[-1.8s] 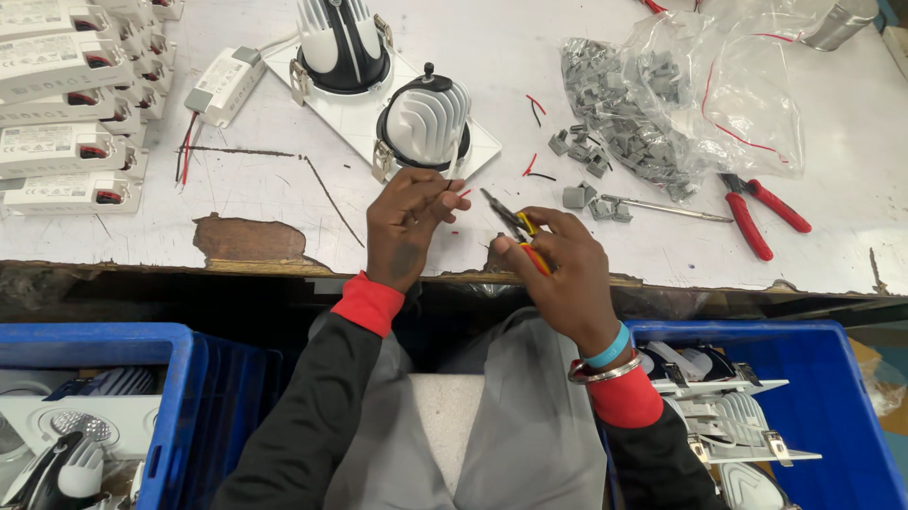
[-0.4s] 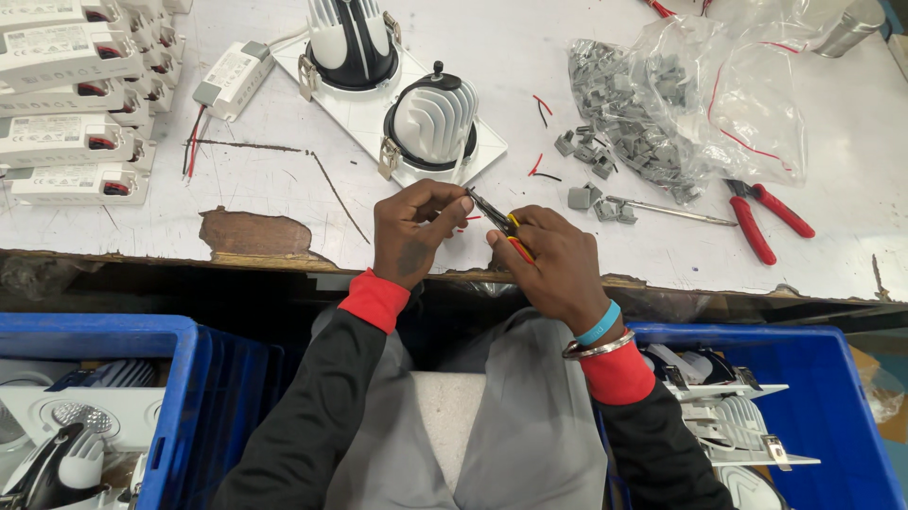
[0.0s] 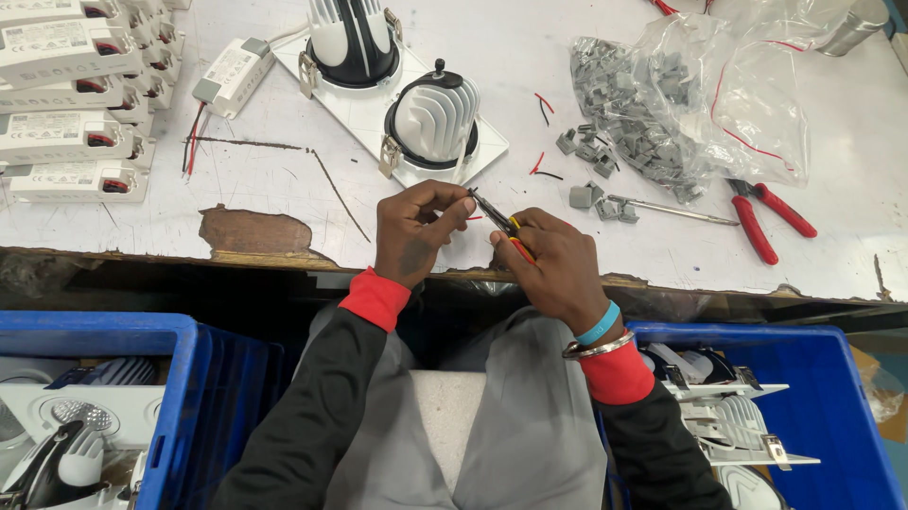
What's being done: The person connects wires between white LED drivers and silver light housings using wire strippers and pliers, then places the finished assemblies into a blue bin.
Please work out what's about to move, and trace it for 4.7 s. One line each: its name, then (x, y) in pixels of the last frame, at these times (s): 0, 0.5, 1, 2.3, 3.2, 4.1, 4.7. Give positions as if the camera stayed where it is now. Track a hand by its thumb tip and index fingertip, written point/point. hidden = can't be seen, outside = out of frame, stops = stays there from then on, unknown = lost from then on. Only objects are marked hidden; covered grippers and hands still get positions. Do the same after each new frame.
red and yellow handled pliers: (506, 227) (508, 228) (552, 205) (736, 206) (727, 214) stops
twin spotlight housing on white plate: (390, 88) (390, 88) (395, 107) stops
left hand: (470, 204)/(467, 200) (477, 209)/(469, 200) (475, 214)/(430, 238) (480, 223)/(483, 213) (491, 238)/(492, 227) (480, 225)/(475, 228) (480, 226)/(476, 228)
right hand: (497, 238)/(511, 255) (498, 239)/(508, 256) (551, 202)/(528, 224) (710, 212)/(748, 205) (517, 224)/(513, 234) (507, 234)/(500, 241) (510, 231)/(498, 245)

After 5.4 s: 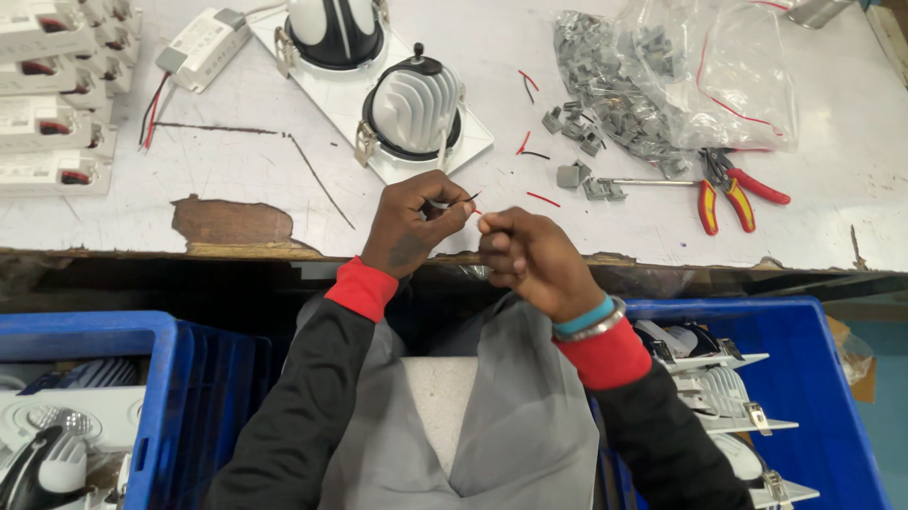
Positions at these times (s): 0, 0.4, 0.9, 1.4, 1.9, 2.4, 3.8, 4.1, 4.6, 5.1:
left hand: (466, 207)/(461, 211) (465, 209)/(461, 213) (461, 212)/(465, 212) (459, 217)/(462, 219) (459, 216)/(461, 219) (459, 216)/(462, 218) (464, 216)/(465, 210) (479, 206)/(475, 196) (484, 216)/(483, 213) (483, 213)/(481, 204)
right hand: (503, 212)/(493, 231) (484, 219)/(487, 213) (506, 216)/(509, 198) (489, 215)/(481, 229) (479, 214)/(484, 222) (482, 231)/(489, 216) (506, 203)/(507, 202) (519, 188)/(521, 189) (173, 133)/(128, 78) (30, 82)/outside

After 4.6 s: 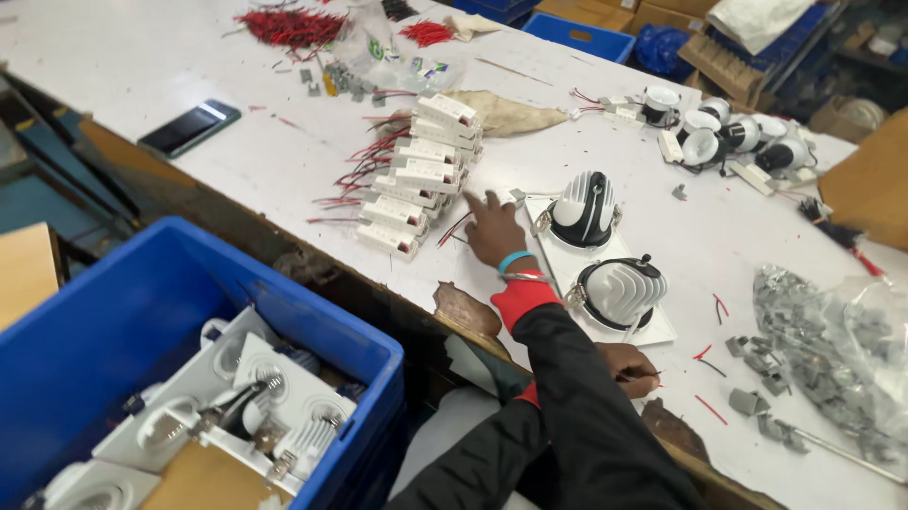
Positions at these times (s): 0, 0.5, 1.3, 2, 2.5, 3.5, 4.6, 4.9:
white LED driver with red and black leads: hidden hidden (839, 405) (696, 396) (687, 412) stops
thin metal screwdriver: (837, 452) (837, 452) (837, 452) (837, 452) (837, 452) (799, 355) (770, 360) (778, 365)
left hand: (655, 385)/(652, 382) (661, 381)/(660, 373) (666, 372)/(659, 360) (658, 371)/(657, 364) (659, 375)/(657, 366) (652, 379)/(651, 370) stops
right hand: (468, 232)/(464, 197) (434, 188)/(446, 149) (887, 380)/(858, 350) (692, 417)/(703, 372) (835, 436)/(828, 398) (899, 353)/(799, 385) (848, 361)/(765, 390) (857, 368)/(772, 391)

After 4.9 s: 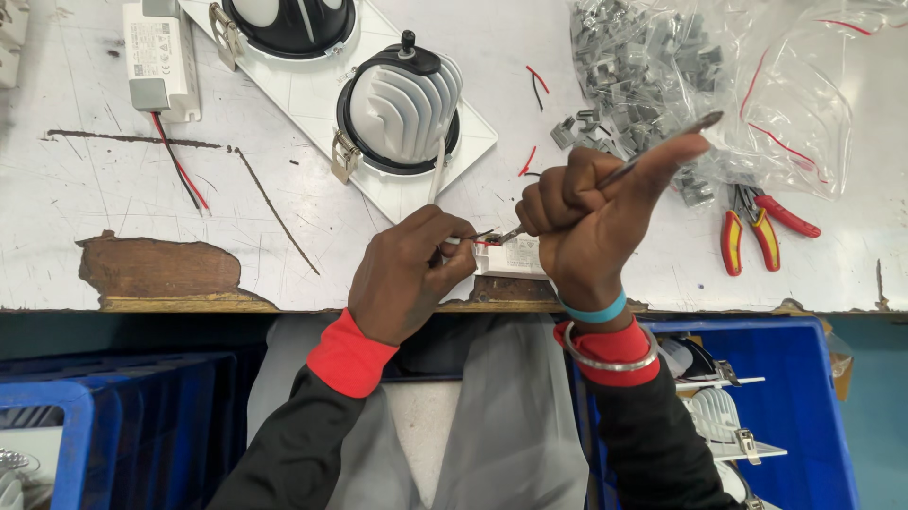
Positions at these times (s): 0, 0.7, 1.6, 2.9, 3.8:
thin metal screwdriver: (610, 177) (611, 180) (610, 181) (612, 177) (830, 184)
left hand: (467, 248)/(465, 237) (469, 248)/(466, 237) (474, 249)/(479, 228) (473, 249)/(476, 240) (476, 252)/(493, 238)
right hand: (708, 164)/(606, 213) (691, 177)/(595, 222) (700, 168)/(603, 208) (696, 154)/(609, 201) (829, 193)/(748, 217)

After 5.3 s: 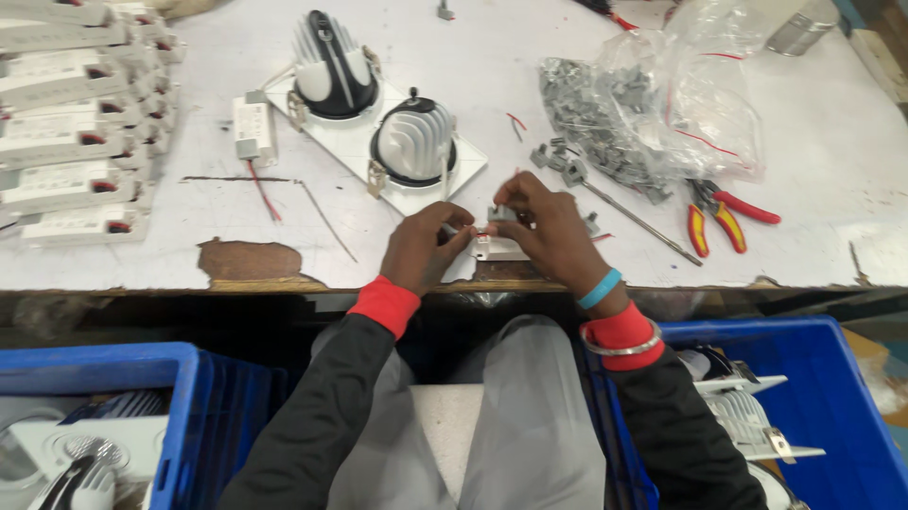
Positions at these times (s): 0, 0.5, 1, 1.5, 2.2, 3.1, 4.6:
white LED driver with red and black leads: (508, 244) (509, 246) (506, 242) (509, 242) (500, 238) (500, 241) (384, 71)
small grey plastic end cap: (501, 215) (493, 215) (489, 226) (489, 229) (479, 236) (480, 240) hidden
left hand: (474, 231)/(468, 220) (475, 230)/(471, 222) (474, 229)/(471, 222) (474, 228)/(471, 225) (482, 250)/(475, 215) (481, 240)/(476, 223) (365, 71)/(362, 90)
right hand: (489, 226)/(504, 202) (494, 210)/(490, 199) (484, 235)/(483, 217) (497, 244)/(492, 226) (483, 254)/(494, 214) (481, 248)/(494, 224) (536, 214)/(541, 201)

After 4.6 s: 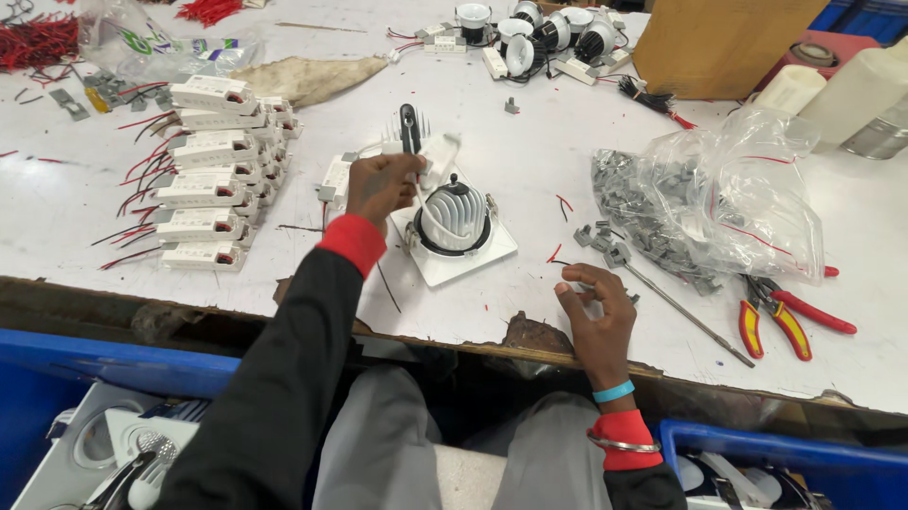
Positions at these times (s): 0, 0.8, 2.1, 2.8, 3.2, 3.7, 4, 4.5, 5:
twin spotlight housing on white plate: (437, 198) (437, 198) (437, 198) (437, 198) (437, 198) (456, 255) (460, 284) (458, 298) (455, 289)
white LED driver with grey end caps: (336, 177) (336, 177) (343, 113) (438, 145) (438, 147) (443, 215) (457, 232) (454, 264) (444, 263)
white LED driver with red and black leads: (437, 160) (420, 166) (438, 181) (438, 181) (438, 181) (467, 230) (472, 266) (478, 280) (517, 243)
left hand: (421, 160)/(418, 174) (433, 146)/(410, 156) (351, 120)/(337, 120) (427, 165)/(439, 132) (438, 135)/(423, 95) (440, 204)/(418, 187) (449, 251)/(432, 208) (434, 286)/(422, 215) (444, 288)/(434, 250)
right hand: (561, 286)/(566, 274) (560, 288)/(560, 285) (562, 289)/(562, 288) (565, 290)/(561, 288) (563, 288)/(560, 287) (517, 294)/(549, 243) (512, 327)/(549, 293) (508, 277)/(510, 273) (551, 245)/(563, 239)

